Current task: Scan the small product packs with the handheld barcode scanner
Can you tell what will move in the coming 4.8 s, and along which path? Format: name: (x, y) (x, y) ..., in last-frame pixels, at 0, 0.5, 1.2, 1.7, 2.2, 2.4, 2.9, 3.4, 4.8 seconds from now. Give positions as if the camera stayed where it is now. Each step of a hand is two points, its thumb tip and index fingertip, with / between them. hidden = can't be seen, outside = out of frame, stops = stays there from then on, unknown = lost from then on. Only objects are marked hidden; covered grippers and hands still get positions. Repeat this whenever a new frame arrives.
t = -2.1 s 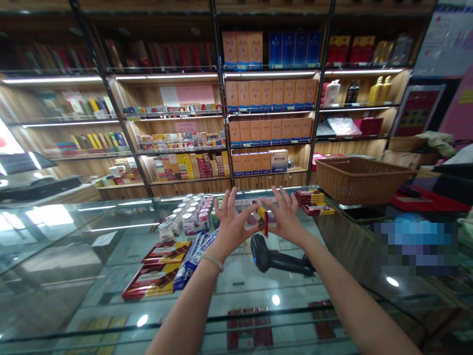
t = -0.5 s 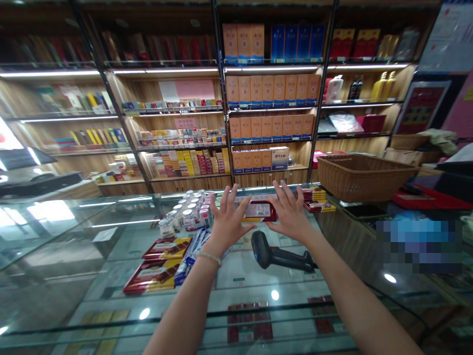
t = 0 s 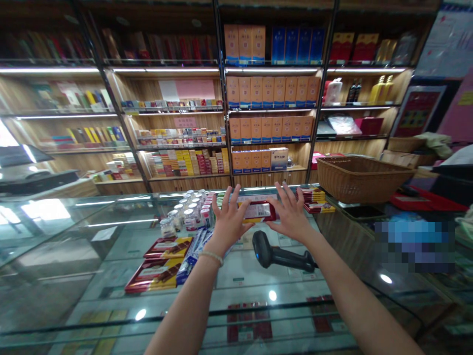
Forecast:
red and yellow chocolate bar: (256, 211) (251, 206) stops
black handheld barcode scanner: (278, 255) (278, 255) (275, 253) (276, 242) (280, 248) (280, 247) (280, 246) (275, 236) (272, 243)
left hand: (250, 224)/(250, 203) (245, 219)/(243, 200) stops
right hand: (266, 221)/(267, 201) (269, 223)/(265, 203) (273, 263)/(271, 246) (280, 252)/(277, 238) (280, 255)/(281, 243) (281, 255)/(281, 244) (281, 254)/(280, 238) (279, 244)/(279, 235) (274, 257)/(273, 241)

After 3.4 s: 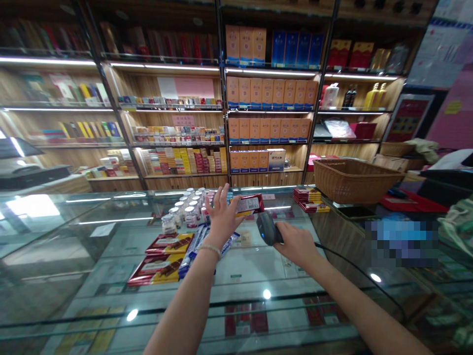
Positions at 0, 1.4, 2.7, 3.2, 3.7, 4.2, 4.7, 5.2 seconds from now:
red and yellow chocolate bar: (248, 205) (248, 205) (254, 206) (261, 202) (258, 209) (256, 207) (261, 205) (261, 204)
black handheld barcode scanner: (273, 233) (271, 240) (277, 244) stops
right hand: (277, 240)/(277, 232) (272, 253)/(271, 238) (266, 217)/(264, 195) (265, 214)/(269, 195) (258, 219)/(258, 203) (255, 217)/(254, 200) (269, 213)/(273, 195) (274, 210)/(275, 194)

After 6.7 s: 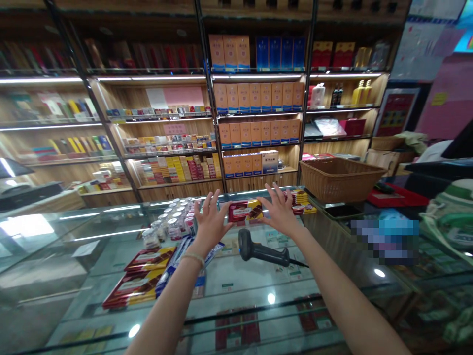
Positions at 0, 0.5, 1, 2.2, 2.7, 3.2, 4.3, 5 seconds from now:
red and yellow chocolate bar: (245, 211) (282, 205) (305, 211) (301, 204) (303, 204) (303, 203) (303, 203) (303, 210)
left hand: (231, 223)/(230, 204) (267, 218)/(265, 199) (292, 223)/(290, 205) (295, 214)/(290, 200) (296, 212)/(292, 202) (293, 210)/(291, 204) (292, 208)/(289, 199) (291, 205)/(287, 190)
right hand: (260, 218)/(259, 199) (295, 212)/(290, 193) (317, 219)/(313, 202) (314, 211)/(309, 199) (315, 208)/(311, 204) (314, 206)/(311, 204) (314, 206)/(309, 198) (311, 206)/(307, 194)

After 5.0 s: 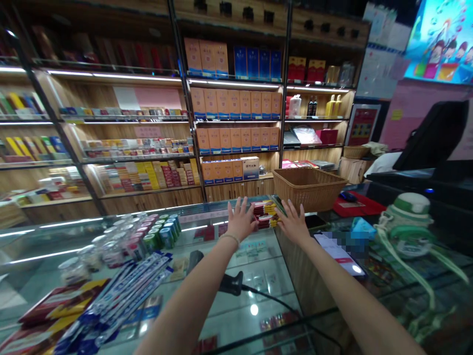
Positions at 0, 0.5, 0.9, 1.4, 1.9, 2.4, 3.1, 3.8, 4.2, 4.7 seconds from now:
red and yellow chocolate bar: (67, 298) (67, 298) (67, 298) (67, 298) (67, 298) (67, 298) (67, 298) (67, 298) (67, 298) (74, 311)
left hand: (257, 222)/(254, 204) (235, 216)/(234, 199) (215, 225)/(215, 208) (183, 252)/(187, 233) (160, 277)/(165, 254) (89, 306)/(98, 282) (11, 335)/(19, 307) (36, 339)/(52, 294) (38, 342)/(63, 295) (38, 344)/(62, 304)
right hand: (279, 221)/(275, 208) (258, 216)/(253, 202) (237, 221)/(233, 209) (209, 249)/(209, 233) (198, 274)/(199, 255) (158, 292)/(166, 268) (98, 314)/(122, 286) (56, 322)/(101, 283) (58, 340)/(106, 292) (67, 338)/(107, 295)

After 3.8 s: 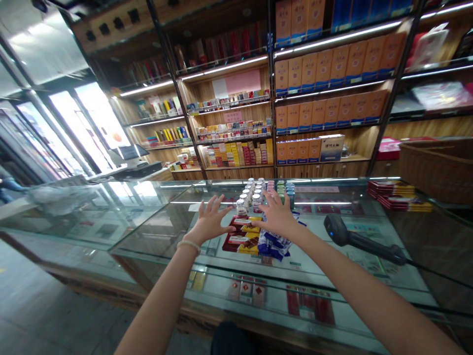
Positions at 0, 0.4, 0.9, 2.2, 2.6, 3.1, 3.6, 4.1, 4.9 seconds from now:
red and yellow chocolate bar: (246, 222) (246, 222) (246, 221) (262, 203) (287, 197) (314, 191) (326, 184) (331, 186) (337, 195)
left hand: (234, 229)/(232, 208) (235, 231)/(235, 211) (234, 232)/(235, 216) (249, 213)/(244, 198) (273, 207)/(267, 189) (298, 203)/(292, 183) (308, 194)/(304, 176) (313, 199)/(311, 175) (324, 201)/(324, 184)
right hand: (250, 222)/(258, 209) (249, 232)/(258, 216) (251, 234)/(259, 218) (272, 212)/(272, 192) (297, 207)/(299, 186) (324, 202)/(327, 181) (336, 193)/(341, 174) (340, 196)/(344, 178) (333, 204)/(336, 185)

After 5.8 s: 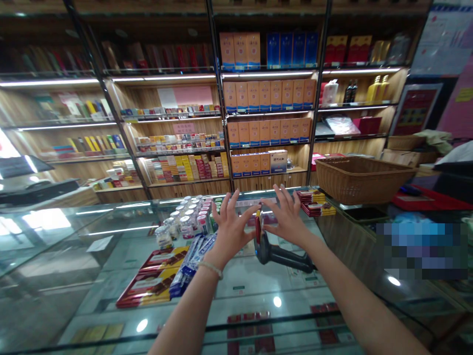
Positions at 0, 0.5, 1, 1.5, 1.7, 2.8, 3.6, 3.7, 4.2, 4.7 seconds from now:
red and yellow chocolate bar: (259, 224) (257, 222) (258, 213) (254, 214) (252, 215) (248, 214) stops
left hand: (257, 228)/(256, 208) (258, 228)/(255, 206) (256, 229)/(244, 197) (252, 228)/(247, 204) (250, 230)/(245, 206) (245, 227)/(241, 206) (243, 226)/(239, 206) stops
right hand: (263, 225)/(262, 201) (264, 223)/(264, 203) (272, 217)/(271, 202) (267, 219)/(267, 203) (264, 223)/(264, 203) (267, 263)/(271, 239) (277, 260)/(277, 245) (277, 260)/(276, 245) (275, 260)/(277, 247) (280, 255)/(279, 245)

